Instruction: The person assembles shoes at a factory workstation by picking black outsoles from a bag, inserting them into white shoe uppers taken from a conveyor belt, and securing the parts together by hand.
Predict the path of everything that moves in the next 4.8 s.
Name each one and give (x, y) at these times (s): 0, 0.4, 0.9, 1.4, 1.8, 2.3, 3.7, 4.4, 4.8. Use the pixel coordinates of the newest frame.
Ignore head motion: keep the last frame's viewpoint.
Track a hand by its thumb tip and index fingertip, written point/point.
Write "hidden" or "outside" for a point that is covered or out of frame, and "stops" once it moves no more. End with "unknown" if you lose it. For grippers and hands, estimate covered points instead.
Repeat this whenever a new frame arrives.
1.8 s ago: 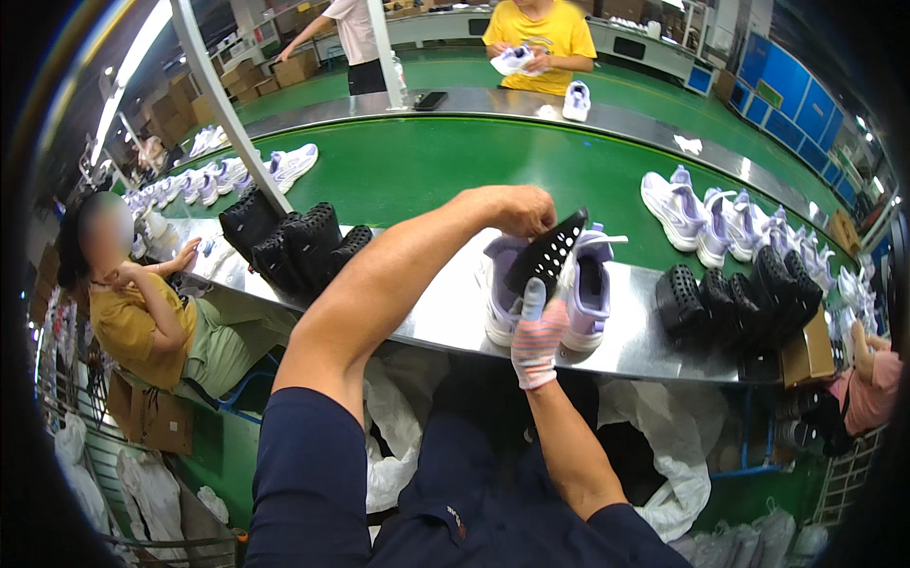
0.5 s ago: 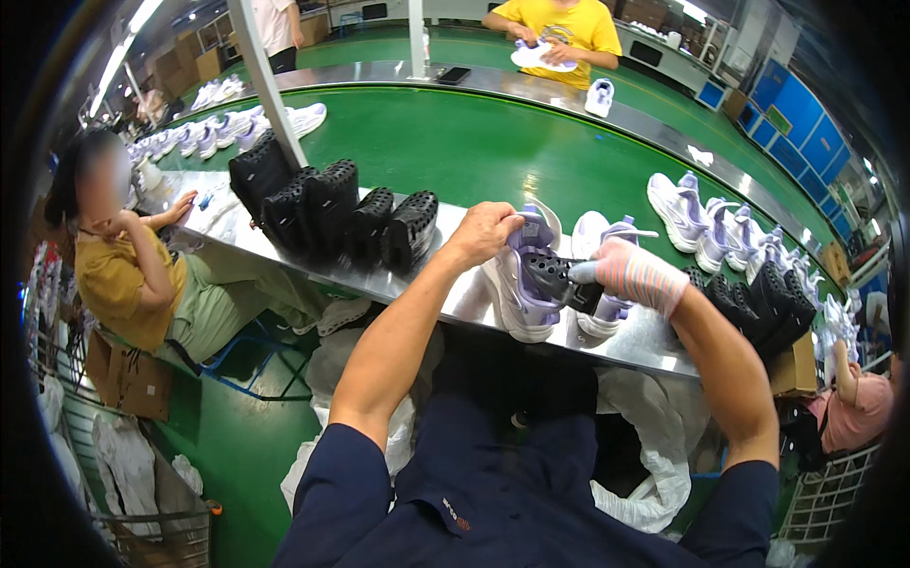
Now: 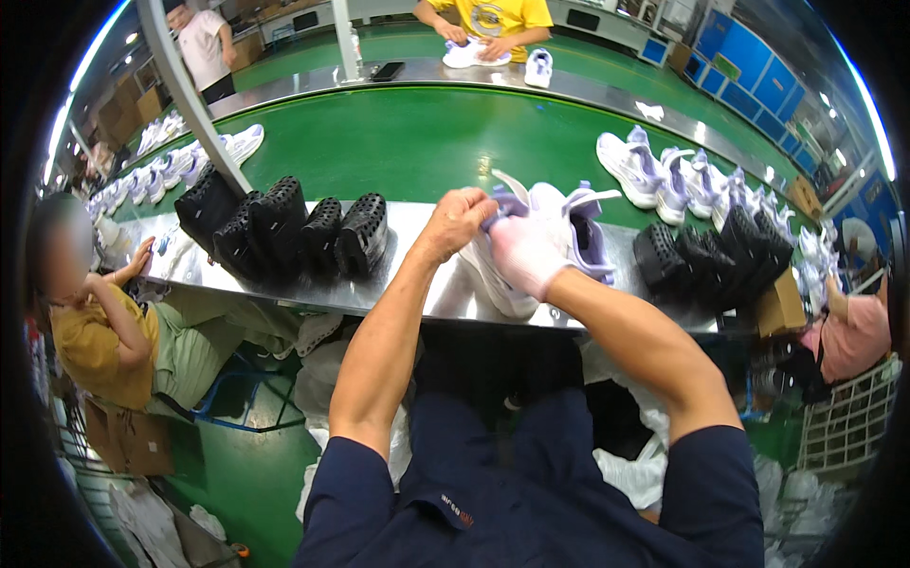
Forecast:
white and lavender sneaker: (498, 258) (493, 241) (483, 240) (504, 225) (504, 226) (482, 175) (472, 220) (479, 230) (479, 230)
white and lavender sneaker: (577, 241) (577, 241) (577, 241) (545, 244) (546, 245) (522, 196) (518, 261) (544, 268) (554, 250)
black perforated shoe insert: (502, 238) (495, 227) (482, 225) (503, 227) (501, 228) (481, 170) hidden hidden hidden
left hand: (493, 201)/(491, 212) (496, 246)/(447, 200) (468, 246)/(452, 226) (519, 281)/(534, 250) (542, 287)/(532, 265) (516, 223)/(506, 208) (480, 274)/(490, 257) (514, 220)/(508, 223) (547, 262)/(562, 240)
right hand: (496, 240)/(499, 241) (510, 244)/(524, 234) (496, 238)/(506, 240) (549, 246)/(559, 251) (539, 229)/(555, 218) (574, 303)/(580, 293) (524, 261)/(546, 252) (562, 245)/(553, 215) (526, 279)/(552, 265)

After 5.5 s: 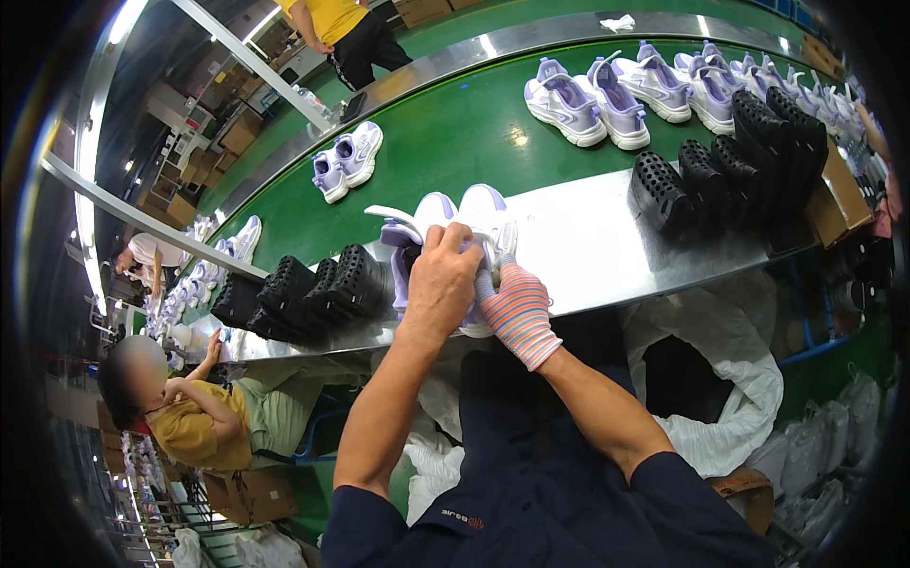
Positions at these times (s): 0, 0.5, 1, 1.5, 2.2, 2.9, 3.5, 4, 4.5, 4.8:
white and lavender sneaker: (421, 248) (421, 248) (421, 248) (421, 248) (421, 248) (415, 246) (404, 245) (418, 247) (415, 257) (390, 280)
white and lavender sneaker: (485, 248) (493, 254) (495, 254) (496, 253) (493, 263) (409, 181) stops
left hand: (472, 262)/(479, 252) (469, 269)/(454, 279) (463, 262)/(454, 281) (462, 261)/(449, 283) (454, 280)/(451, 276) (405, 279)/(399, 273) (403, 283)/(394, 289) (432, 285)/(429, 295) (424, 320)/(419, 321) (395, 350)/(376, 311)
right hand: (476, 276)/(499, 281) (515, 234)/(504, 253) (504, 251)/(508, 258) (493, 271)/(491, 275) (506, 262)/(523, 260) (427, 238)/(409, 192) (423, 232)/(432, 232) (427, 235)/(452, 243) (416, 224)/(422, 225) (412, 267)/(422, 263)

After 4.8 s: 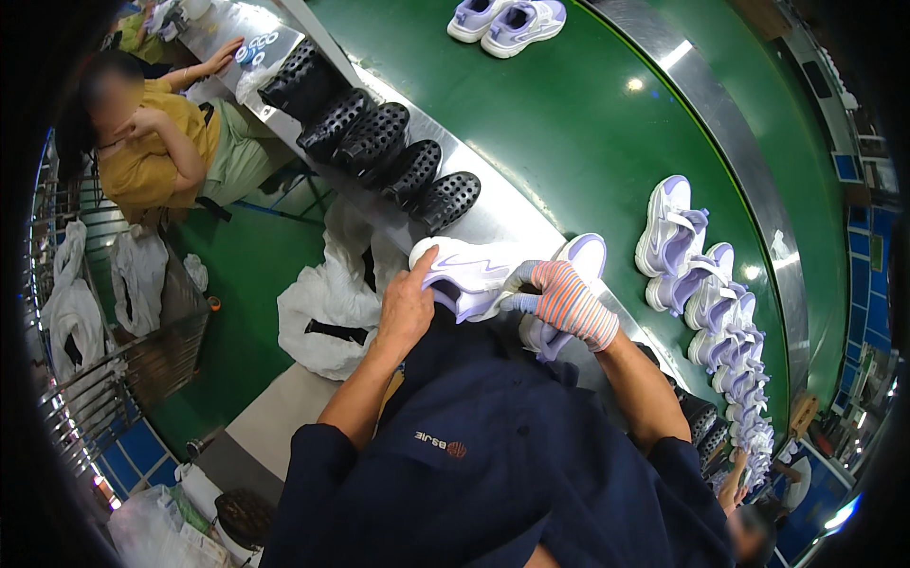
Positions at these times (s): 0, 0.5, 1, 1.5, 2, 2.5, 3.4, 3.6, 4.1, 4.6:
white and lavender sneaker: (476, 277) (467, 306) (466, 321) (498, 291) (537, 248) (521, 165) (491, 92) stops
white and lavender sneaker: (566, 291) (566, 291) (566, 291) (566, 291) (576, 285) (574, 196) (542, 111) stops
white and lavender sneaker: (667, 226) (667, 226) (667, 226) (667, 226) (667, 226) (667, 226) (604, 259) (603, 272) (621, 296) (621, 296)
white and lavender sneaker: (688, 280) (688, 280) (688, 280) (688, 280) (688, 280) (688, 280) (625, 295) (607, 299) (611, 313) (612, 316)
left hand: (423, 288)/(434, 248) (411, 304)/(437, 267) (414, 312)/(445, 276) (434, 303)/(436, 281) (514, 322)/(515, 292) (539, 240)/(544, 218) (574, 305)/(590, 300) (570, 327)/(591, 312) (606, 299)/(616, 292) (606, 310)/(616, 294)
right hand: (503, 306)/(506, 290) (473, 308)/(476, 299) (463, 319)/(477, 310) (599, 348)/(612, 330) (550, 321)/(557, 324) (626, 323)/(641, 317) (603, 340)/(607, 341) (580, 357)/(583, 355) (676, 440)/(691, 455) (701, 460)/(706, 469)

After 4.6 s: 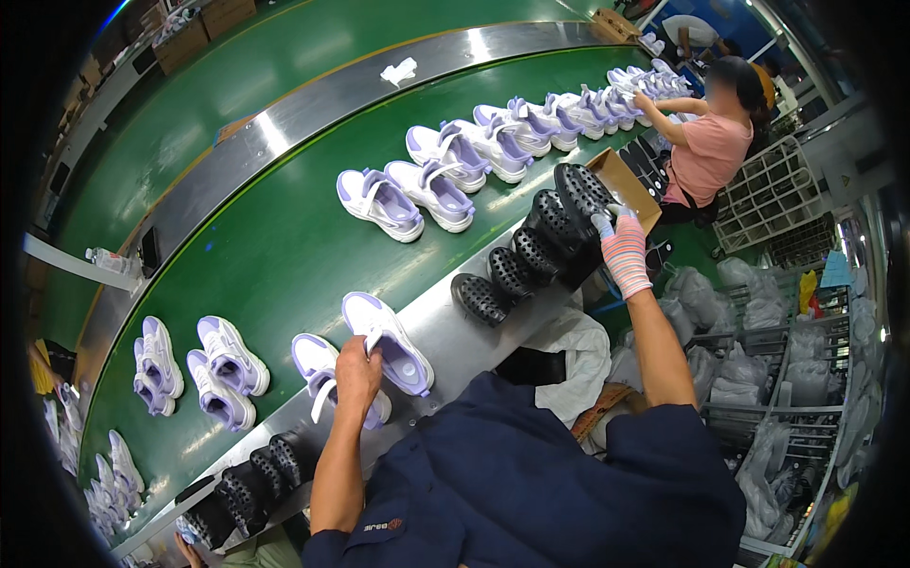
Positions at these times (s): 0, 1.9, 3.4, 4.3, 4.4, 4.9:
black perforated shoe insert: (584, 196) (443, 375) hidden hidden hidden hidden
black perforated shoe insert: (289, 459) (289, 459) (289, 459) (323, 405) (351, 433) (397, 411)
left hand: (378, 352)/(367, 338) (389, 339)/(383, 323) (328, 441)/(322, 436) (325, 452)/(291, 445) (312, 431)/(286, 415) (358, 382)/(353, 379)
right hand: (595, 217)/(611, 206) (458, 387)/(482, 373) (434, 345)/(448, 332) (321, 430)/(316, 419) (345, 446)/(337, 441) (400, 434)/(427, 406)

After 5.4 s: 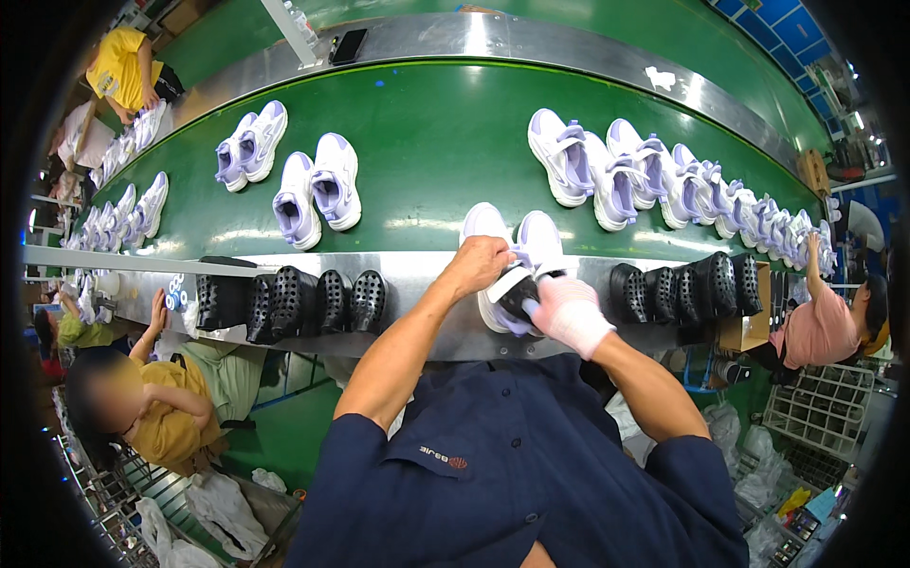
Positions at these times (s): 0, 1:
left hand: (513, 257)/(503, 256) (480, 300)/(460, 268)
right hand: (529, 304)/(543, 301) (510, 286)/(516, 281)

